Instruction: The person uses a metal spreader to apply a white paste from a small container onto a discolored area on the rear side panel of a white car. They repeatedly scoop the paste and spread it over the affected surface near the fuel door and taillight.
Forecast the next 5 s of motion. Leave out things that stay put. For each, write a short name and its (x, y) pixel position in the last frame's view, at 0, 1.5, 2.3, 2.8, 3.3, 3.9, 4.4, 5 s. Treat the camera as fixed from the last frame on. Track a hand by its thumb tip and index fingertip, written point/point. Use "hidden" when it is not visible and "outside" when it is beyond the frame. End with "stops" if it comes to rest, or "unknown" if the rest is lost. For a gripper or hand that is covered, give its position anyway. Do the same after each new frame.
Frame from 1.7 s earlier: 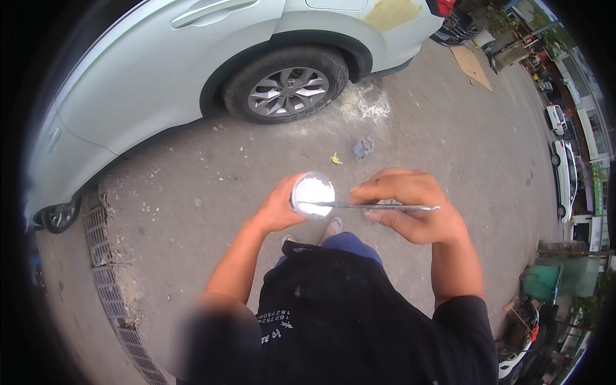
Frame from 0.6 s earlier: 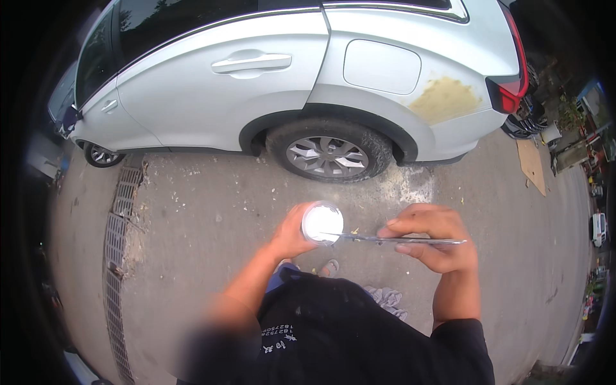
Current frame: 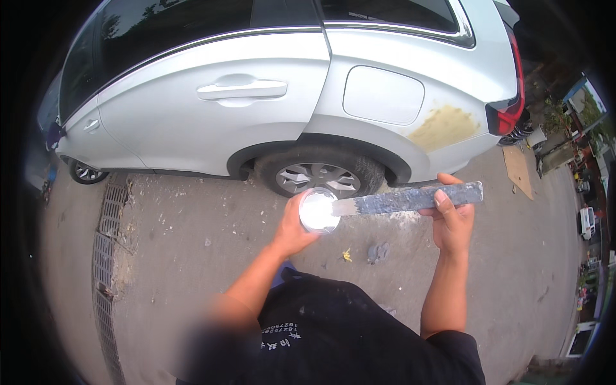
clear plastic cup of white paste: (320, 211) (298, 147) (300, 137) (303, 111) (310, 96) stops
long paint-stained metal spreader: (402, 199) (357, 137) (370, 125) (374, 95) (385, 94) stops
left hand: (322, 229)/(310, 191) (305, 159)/(286, 140) (304, 151)/(286, 125) (304, 125)/(289, 93) (314, 108)/(295, 85) (318, 103)/(298, 83) (319, 103)/(299, 84) (321, 107)/(300, 87)
right hand: (438, 193)/(438, 175) (404, 134)/(403, 125) (405, 117)/(404, 105) (407, 83)/(406, 75) (433, 88)/(431, 80) (433, 92)/(429, 83) (432, 96)/(428, 89) (437, 92)/(434, 84)

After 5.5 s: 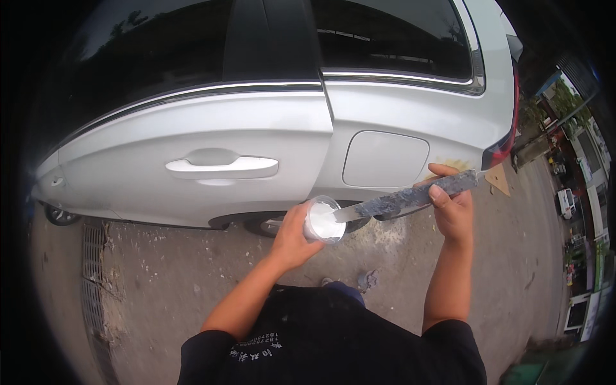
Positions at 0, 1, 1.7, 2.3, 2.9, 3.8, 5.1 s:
clear plastic cup of white paste: (324, 220) (324, 202) (322, 206) (313, 210) (329, 213) (317, 208) (321, 198)
long paint-stained metal spreader: (401, 200) (377, 143) (362, 131) (340, 142) (330, 143) (333, 127) (345, 121)
left hand: (324, 240)/(311, 200) (338, 214)/(304, 195) (337, 216)/(302, 201) (333, 214)/(300, 207) (348, 216)/(319, 202) (332, 206)/(310, 198) (342, 207)/(312, 191)
right hand: (433, 189)/(431, 165) (405, 114)/(395, 96) (382, 93)/(369, 76) (341, 116)/(321, 103) (327, 120)/(308, 106) (344, 78)/(328, 67) (370, 69)/(354, 55)

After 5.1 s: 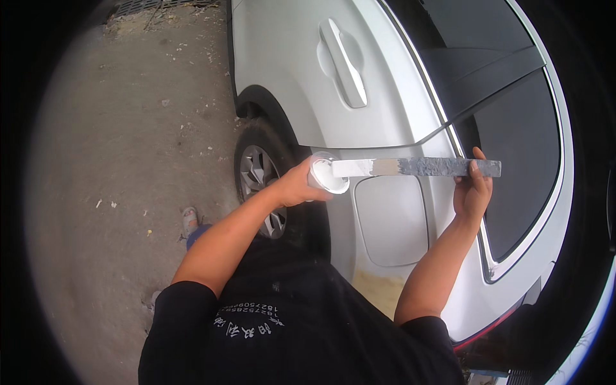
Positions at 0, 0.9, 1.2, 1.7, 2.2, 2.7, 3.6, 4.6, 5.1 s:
clear plastic cup of white paste: (328, 174) (330, 180) (329, 179) (328, 180) (326, 183) (324, 182) (322, 177) (298, 177) (275, 134)
long paint-stained metal spreader: (416, 167) (417, 174) (418, 174) (416, 175) (401, 180) (396, 193) (409, 180) (371, 175) (341, 134)
left hand: (328, 199)/(330, 164) (324, 201)/(331, 166) (324, 200)/(331, 166) (324, 200)/(330, 164) (319, 201)/(324, 162) (316, 199)/(321, 160) (317, 194)/(320, 158) (289, 194)/(297, 154) (263, 147)/(279, 113)
right hand: (473, 163)/(474, 150) (476, 169)/(476, 157) (475, 170)/(476, 158) (473, 172)/(474, 159) (443, 171)/(446, 159) (450, 195)/(452, 184) (467, 182)/(467, 170) (404, 171)/(408, 163) (374, 130)/(383, 130)

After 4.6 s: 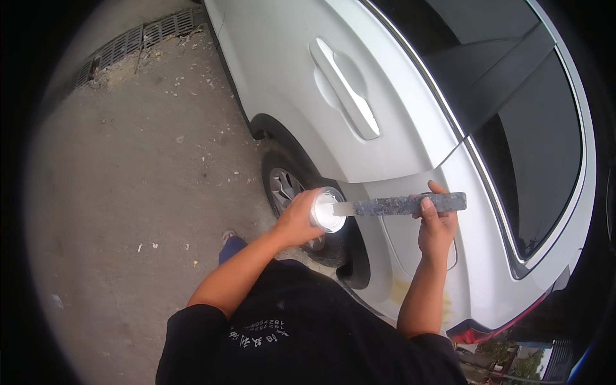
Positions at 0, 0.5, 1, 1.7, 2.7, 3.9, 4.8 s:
clear plastic cup of white paste: (328, 211) (297, 174) (303, 159) (309, 161) (307, 164) (307, 154) (305, 158)
long paint-stained metal spreader: (396, 205) (359, 171) (372, 181) (371, 205) (366, 208) (405, 183) (405, 178)
left hand: (323, 228)/(322, 189) (288, 189)/(295, 151) (297, 178)/(304, 143) (308, 179)/(308, 145) (303, 181)/(305, 146) (310, 177)/(301, 138) (314, 178)/(298, 144)
right hand: (425, 199)/(429, 184) (391, 165)/(400, 157) (427, 192)/(435, 183) (416, 240)/(423, 231) (410, 247)/(418, 237) (440, 188)/(441, 173) (440, 182)/(443, 167)

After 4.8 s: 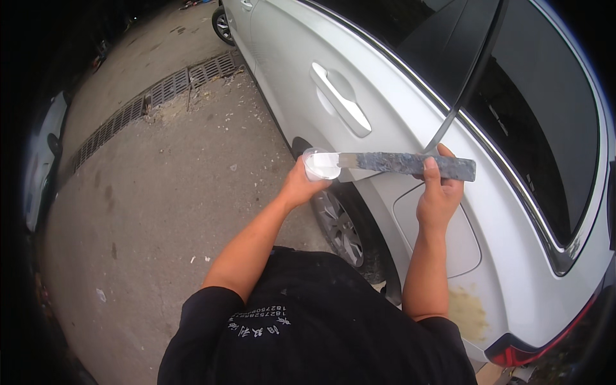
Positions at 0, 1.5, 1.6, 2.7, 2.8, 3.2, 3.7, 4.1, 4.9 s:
clear plastic cup of white paste: (321, 166) (330, 195) (330, 199) (323, 251) (326, 247) (313, 222) (309, 201) (316, 208) (328, 176)
long paint-stained metal spreader: (395, 163) (388, 214) (389, 217) (424, 299) (405, 274) (341, 242) (348, 230) (354, 248) (372, 223)
left hand: (329, 182)/(315, 155) (317, 209)/(339, 173) (315, 211)/(340, 177) (306, 262)/(338, 245) (309, 261)/(340, 244) (302, 237)/(335, 223) (296, 213)/(327, 195) (303, 217)/(329, 188) (320, 191)/(331, 161)
right hand: (429, 159)/(436, 147) (418, 218)/(442, 212) (422, 222)/(446, 214) (413, 297)/(432, 274) (402, 282)/(418, 257) (333, 250)/(360, 225) (344, 239)/(381, 224) (377, 270)/(405, 261) (405, 259)/(419, 249)

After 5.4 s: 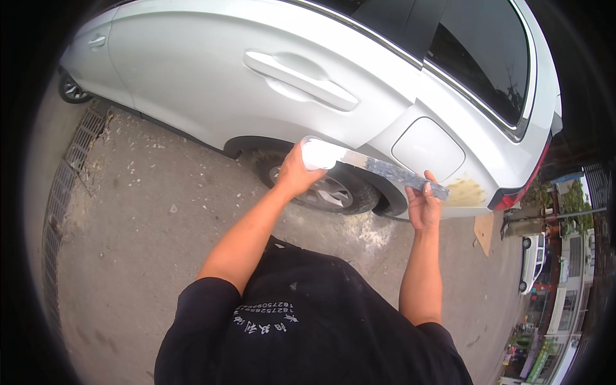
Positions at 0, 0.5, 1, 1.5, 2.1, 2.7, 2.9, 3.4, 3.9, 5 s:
clear plastic cup of white paste: (318, 154) (317, 155) (298, 128) (280, 115) (305, 99) (342, 101) (346, 105) (352, 105) (354, 105) (350, 154)
long paint-stained metal spreader: (381, 168) (381, 169) (374, 146) (361, 134) (393, 135) (406, 133) (405, 132) (404, 134) (406, 135) (437, 170)
left hand: (324, 170)/(307, 139) (322, 171)/(307, 139) (306, 145)/(287, 111) (289, 130)/(268, 100) (309, 118)/(296, 81) (350, 119)/(332, 84) (352, 122)/(334, 85) (356, 121)/(340, 89) (360, 122)/(340, 89) (342, 169)/(350, 127)
right hand: (428, 185)/(427, 172) (427, 185)/(426, 174) (431, 166)/(430, 151) (418, 153)/(417, 139) (451, 160)/(451, 144) (465, 159)/(463, 147) (464, 156)/(462, 144) (461, 157)/(459, 145) (462, 158)/(461, 147) (470, 181)/(472, 165)

